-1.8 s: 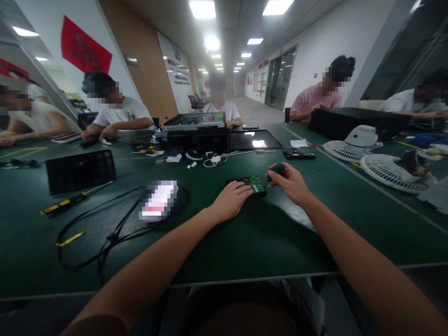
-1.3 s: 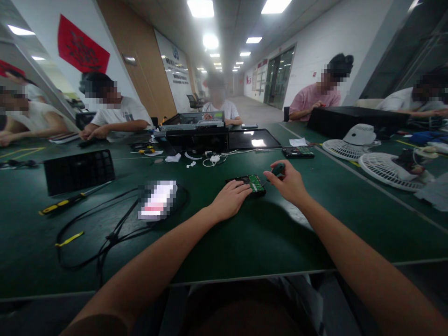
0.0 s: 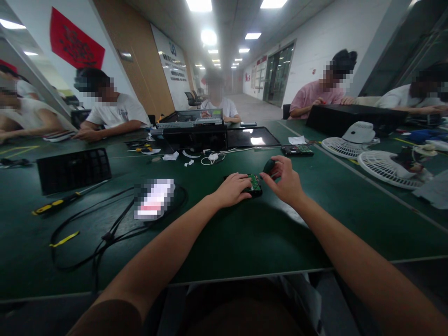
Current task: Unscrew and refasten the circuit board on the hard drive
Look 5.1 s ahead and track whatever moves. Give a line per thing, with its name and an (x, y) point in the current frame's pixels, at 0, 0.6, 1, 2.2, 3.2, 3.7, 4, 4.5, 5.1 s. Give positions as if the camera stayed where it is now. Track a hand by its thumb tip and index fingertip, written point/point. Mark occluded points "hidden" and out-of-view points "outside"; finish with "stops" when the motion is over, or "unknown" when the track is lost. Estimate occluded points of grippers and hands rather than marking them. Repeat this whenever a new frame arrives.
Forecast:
left hand: (250, 195)/(251, 188) (253, 194)/(254, 187) (251, 194)/(254, 188) (252, 189)/(248, 185) (237, 181)/(234, 172) (247, 196)/(249, 186) (245, 196)/(249, 186) (246, 197)/(250, 187) (247, 198)/(253, 187)

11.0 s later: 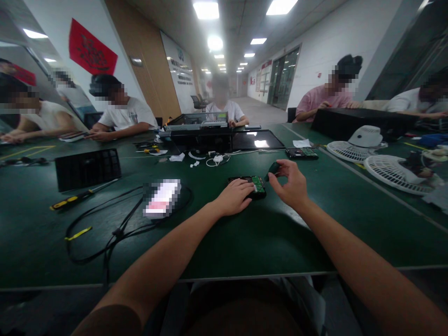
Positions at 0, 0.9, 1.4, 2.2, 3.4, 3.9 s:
green-handled screwdriver: (271, 172) (275, 169) (297, 172) (273, 176) (274, 183) (317, 173)
left hand: (252, 200)/(257, 189) (250, 196)/(256, 189) (258, 196)/(259, 189) (249, 192)/(259, 190) (247, 190)/(246, 189) (268, 201)/(249, 183)
right hand: (271, 175)/(277, 162) (274, 170)/(286, 155) (296, 162)/(298, 154) (273, 184)/(265, 170) (270, 185)/(269, 185) (317, 174)/(318, 173)

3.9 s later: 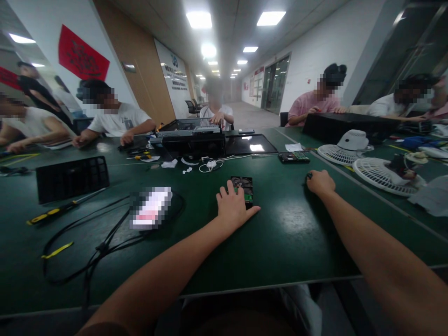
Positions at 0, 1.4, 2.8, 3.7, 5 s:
hard drive with green circuit board: (244, 190) (251, 192) (254, 202) (258, 201) (261, 202)
green-handled screwdriver: (309, 176) (296, 173) (258, 193) (288, 164) (267, 177)
left hand: (261, 206)/(242, 189) (244, 209)/(242, 193) (250, 221)/(250, 199) (248, 206)/(246, 192) (247, 203)/(251, 195)
right hand: (309, 177)/(310, 175) (293, 174)/(297, 176) (257, 194)/(256, 193) (283, 164)/(286, 162) (263, 172)/(265, 172)

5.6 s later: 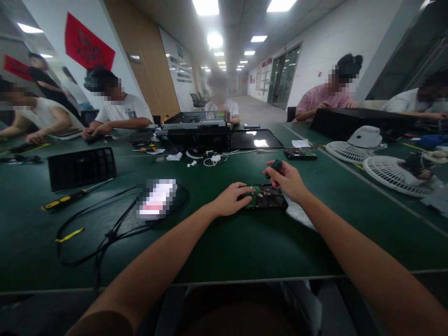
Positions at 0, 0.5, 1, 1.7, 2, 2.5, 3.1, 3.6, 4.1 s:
right hand: (267, 168)/(268, 165) (278, 158)/(267, 165) (274, 162)/(269, 169) (277, 160)/(269, 166) (277, 162)/(267, 164) (281, 158)/(268, 166) (277, 161)/(270, 170) (279, 161)/(268, 169) (280, 165)/(269, 170)

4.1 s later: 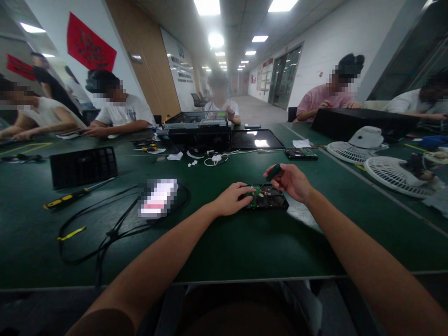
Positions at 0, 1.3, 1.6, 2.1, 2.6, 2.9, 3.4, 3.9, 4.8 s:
left hand: (252, 198)/(256, 190) (252, 198)/(256, 190) (251, 198)/(256, 190) (251, 198)/(256, 190) (252, 198)/(254, 184) (252, 198)/(250, 182) (252, 198)/(256, 190) stops

